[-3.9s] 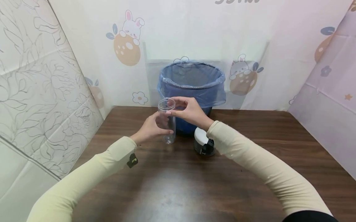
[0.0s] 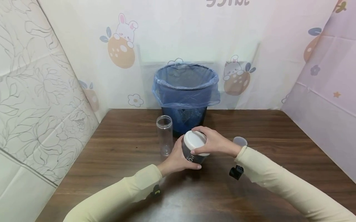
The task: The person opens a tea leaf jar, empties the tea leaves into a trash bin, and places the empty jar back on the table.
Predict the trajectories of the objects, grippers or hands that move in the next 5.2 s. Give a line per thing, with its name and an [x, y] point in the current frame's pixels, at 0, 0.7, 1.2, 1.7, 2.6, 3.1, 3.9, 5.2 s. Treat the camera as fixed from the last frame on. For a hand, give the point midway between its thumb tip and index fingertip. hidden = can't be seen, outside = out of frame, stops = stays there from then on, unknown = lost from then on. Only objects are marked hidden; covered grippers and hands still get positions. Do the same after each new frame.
wide clear tea jar: [194, 152] [196, 157] [193, 159] [192, 161] [188, 161] stops
white round jar lid: [196, 142] [201, 152] [198, 154] [196, 156] [193, 157] [193, 156] [192, 157] [197, 154]
left hand: [198, 150] [200, 158] [198, 159] [195, 160] [192, 161] [191, 162] stops
right hand: [198, 141] [201, 152] [200, 155] [199, 159] [198, 159] [196, 150] [195, 149] [202, 161]

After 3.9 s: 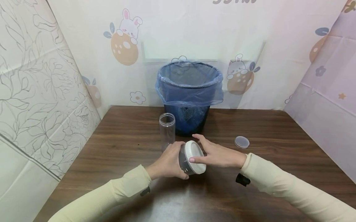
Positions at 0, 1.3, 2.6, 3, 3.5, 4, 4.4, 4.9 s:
white round jar lid: [196, 157] [200, 153] [219, 133] [220, 134] [220, 134] [219, 135] [220, 135] [223, 135]
right hand: [197, 148] [205, 160] [223, 133] [223, 134] [222, 135] [223, 135] [223, 133] [225, 121]

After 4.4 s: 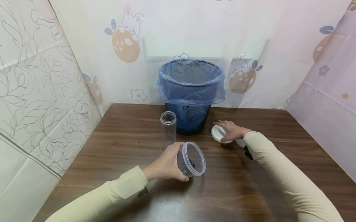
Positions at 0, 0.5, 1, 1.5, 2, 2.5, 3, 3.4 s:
wide clear tea jar: [191, 159] [190, 156] [190, 148] [191, 140] [187, 121] [184, 92] [172, 66] [176, 55]
left hand: [193, 163] [192, 159] [192, 151] [193, 143] [189, 124] [186, 95] [175, 65] [178, 53]
right hand: [224, 132] [227, 120] [235, 101] [238, 83] [235, 74] [233, 66] [228, 61] [224, 64]

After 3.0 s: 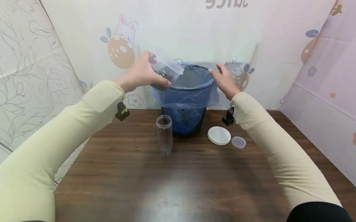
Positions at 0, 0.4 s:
wide clear tea jar: [166, 70] [169, 61]
left hand: [168, 70] [171, 59]

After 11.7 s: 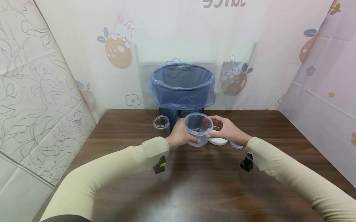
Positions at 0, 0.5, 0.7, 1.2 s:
wide clear tea jar: [198, 129] [194, 139] [193, 142] [193, 143]
left hand: [203, 132] [196, 142] [195, 144] [196, 145]
right hand: [212, 127] [207, 138] [207, 141] [207, 142]

